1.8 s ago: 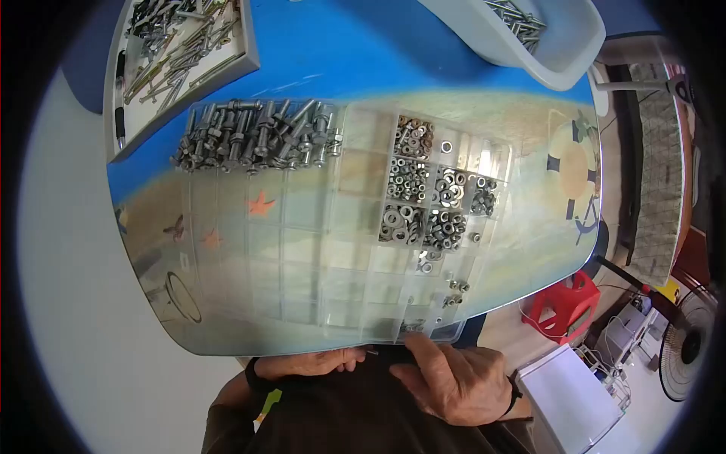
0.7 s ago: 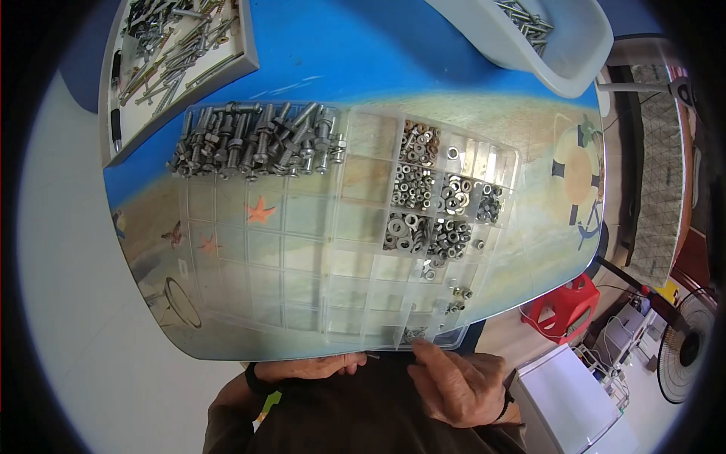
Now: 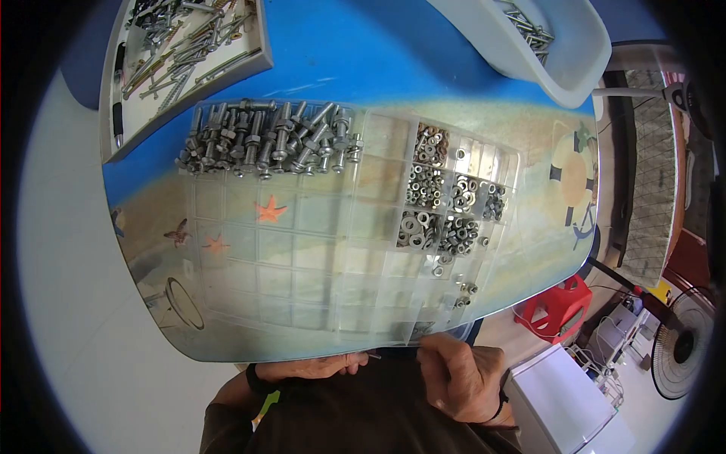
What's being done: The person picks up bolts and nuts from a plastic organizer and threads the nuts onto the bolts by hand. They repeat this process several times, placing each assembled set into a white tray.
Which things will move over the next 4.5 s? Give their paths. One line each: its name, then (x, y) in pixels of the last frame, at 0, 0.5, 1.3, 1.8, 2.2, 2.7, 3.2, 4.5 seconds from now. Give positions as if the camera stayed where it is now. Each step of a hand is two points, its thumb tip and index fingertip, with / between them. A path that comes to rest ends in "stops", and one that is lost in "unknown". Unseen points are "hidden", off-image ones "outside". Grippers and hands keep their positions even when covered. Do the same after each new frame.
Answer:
short silver bolt: (373, 356) (369, 358) (426, 424) (450, 418) (449, 416) (396, 389) (337, 365) (345, 352)
small metal washer: hidden (460, 368) (462, 397) (457, 410) (457, 417) hidden hidden hidden
left hand: (361, 359)/(362, 361) (360, 357)/(366, 355) (415, 432)/(415, 422) (444, 427)/(438, 418) (443, 423)/(440, 417) (391, 396)/(387, 387) (332, 365)/(323, 358) (335, 351)/(335, 347)
right hand: (422, 351)/(427, 338) (467, 370)/(469, 367) (466, 401)/(468, 389) (456, 411)/(457, 405) (461, 415)/(458, 412) (436, 385)/(437, 389) (447, 345)/(446, 334) (467, 341)/(457, 304)

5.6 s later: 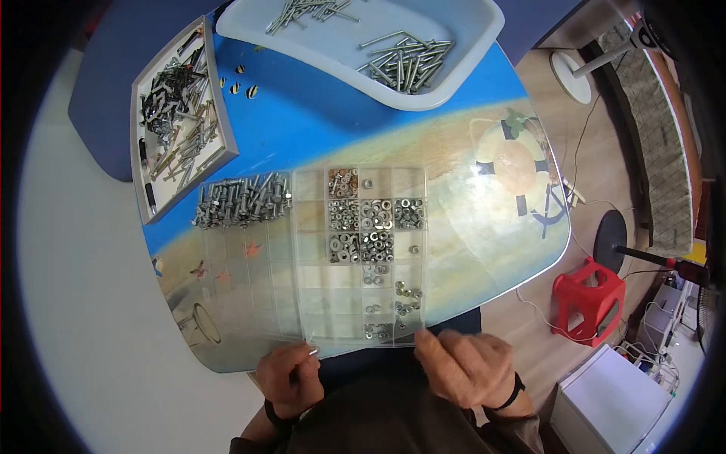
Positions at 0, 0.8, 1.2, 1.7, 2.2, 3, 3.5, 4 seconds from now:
short silver bolt: (312, 352) (316, 355) (321, 355) (321, 357) (320, 356) (320, 357) (320, 356) (318, 376)
left hand: (309, 356)/(305, 350) (308, 355)/(307, 351) (314, 356)/(310, 351) (317, 357)/(311, 352) (315, 356)/(307, 349) (315, 356)/(310, 351) (316, 358)/(309, 350) (306, 378)/(305, 371)
right hand: (438, 345)/(426, 329) (407, 315)/(382, 267) (399, 317)/(371, 269) (402, 310)/(375, 264) (395, 303)/(382, 281) (413, 318)/(377, 268) (397, 311)/(377, 288) (380, 358)/(377, 348)

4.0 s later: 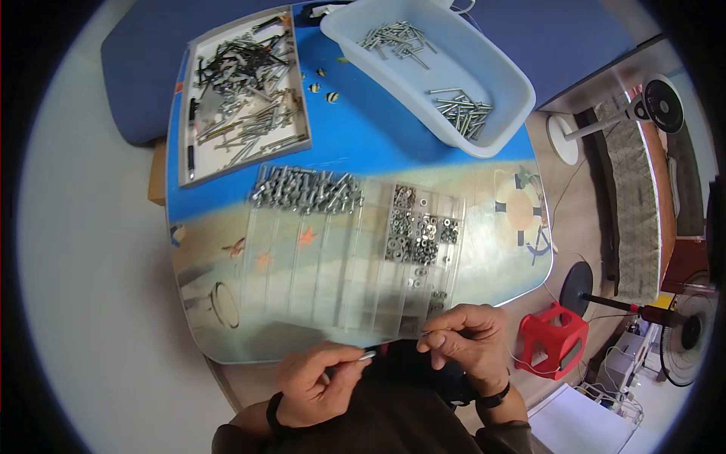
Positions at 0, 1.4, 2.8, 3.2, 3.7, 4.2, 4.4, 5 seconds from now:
short silver bolt: (366, 356) (369, 362) (334, 346) (343, 347) (342, 342) (336, 354) (365, 395) (405, 429)
silver hex nut: hidden hidden hidden hidden hidden (369, 362) (371, 396) (413, 432)
left hand: (354, 359)/(352, 353) (363, 364)/(362, 358) (328, 347)/(322, 342) (338, 346)/(330, 340) (333, 342)/(330, 336) (328, 362)/(330, 353) (355, 402)/(357, 394) (400, 427)/(399, 426)
right hand: (431, 334)/(425, 328) (443, 355)/(448, 352) (478, 244)/(465, 218) (446, 212)/(440, 205) (438, 208)/(439, 206) (376, 366)/(372, 356) (374, 400)/(372, 392) (416, 432)/(415, 429)

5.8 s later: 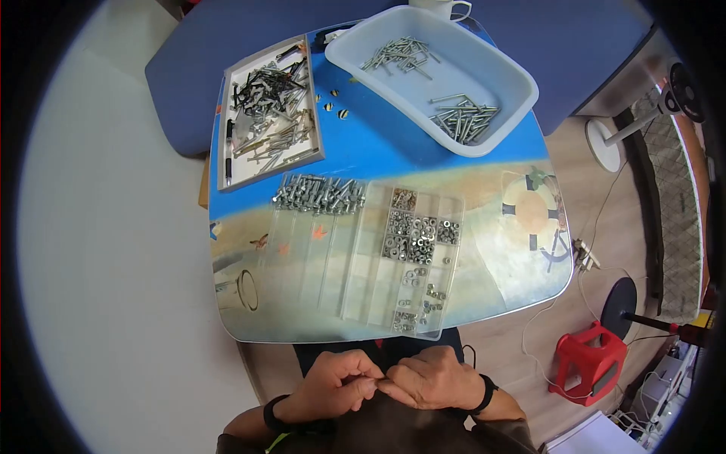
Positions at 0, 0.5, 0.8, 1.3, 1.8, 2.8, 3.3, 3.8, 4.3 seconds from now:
short silver bolt: (377, 382) (373, 383) (369, 381) (359, 391) (361, 397) (369, 387) (371, 395) (370, 412) (376, 423)
silver hex nut: (380, 382) (376, 381) (374, 380) (369, 389) (364, 397) (373, 386) (374, 395) (373, 413) (380, 423)
left hand: (376, 384)/(375, 384) (371, 382)/(369, 379) (359, 380)/(359, 381) (355, 392)/(354, 389) (354, 399)/(355, 395) (363, 389)/(365, 383) (359, 397)/(361, 393) (359, 415)/(359, 413) (366, 426)/(365, 425)
right hand: (380, 388)/(398, 380) (376, 389)/(391, 373) (369, 387)/(381, 374) (363, 397)/(370, 384) (363, 405)/(367, 389) (372, 395)/(379, 376) (367, 406)/(373, 384) (370, 426)/(376, 411) (378, 433)/(384, 420)

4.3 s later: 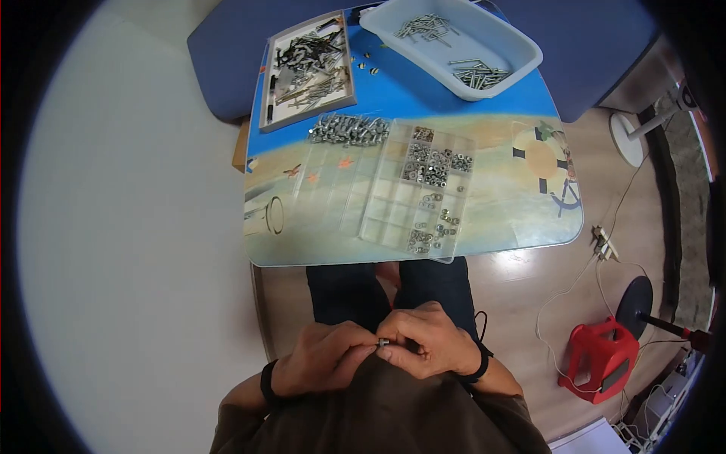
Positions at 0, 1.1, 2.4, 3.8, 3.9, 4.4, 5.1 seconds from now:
short silver bolt: (380, 343) (328, 242) (356, 122) hidden hidden hidden hidden
silver hex nut: (385, 342) (328, 242) hidden hidden hidden hidden hidden
white plastic tub: (456, 45) (456, 45) (456, 45) (461, 49) (466, 52) (494, 73) (515, 88)
left hand: (369, 347)/(369, 341) (325, 262)/(317, 244) (352, 128)/(344, 124) (356, 250)/(350, 239) (358, 249)/(351, 240) (359, 244)/(352, 241) (359, 246)/(349, 246)
right hand: (380, 349)/(389, 340) (388, 323)/(391, 314) (413, 298)/(414, 295) (508, 107)/(505, 92) (510, 115)/(508, 99) (519, 149)/(518, 135) (520, 173)/(525, 164)

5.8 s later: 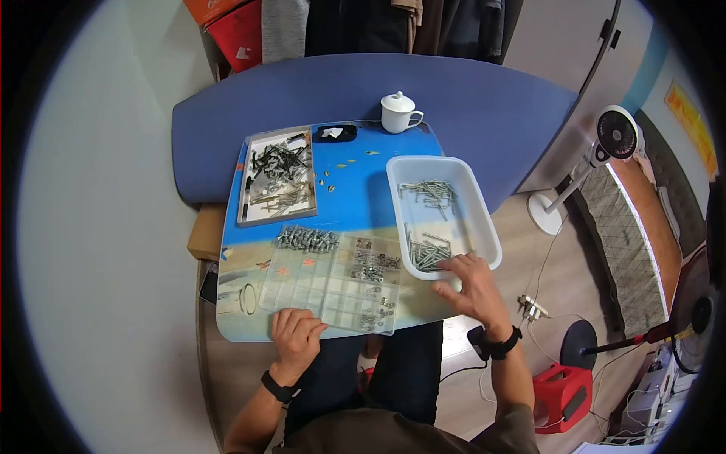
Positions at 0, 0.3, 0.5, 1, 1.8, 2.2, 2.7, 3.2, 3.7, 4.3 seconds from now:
long thin silver bolt: hidden hidden hidden (429, 230) (329, 307) (321, 297) (319, 298) (325, 304) (324, 304) (327, 309)
small silver nut: hidden hidden hidden hidden hidden hidden (349, 272) (338, 301) (338, 304) (338, 310)
left hand: (325, 323)/(317, 324) (323, 324)/(317, 324) (319, 324)/(317, 324) (310, 320)/(305, 312) (322, 314)/(318, 306) (314, 303)/(310, 297) (313, 305)/(307, 299) (319, 312)/(312, 305) stops
right hand: (439, 281)/(443, 269) (437, 252)/(432, 249) (431, 252)/(428, 250) (449, 245)/(451, 245) (343, 300)/(341, 287) (355, 272)/(356, 266) (355, 276)/(352, 272) (339, 304)/(340, 299) (336, 308)/(340, 305) (334, 316)/(340, 312)

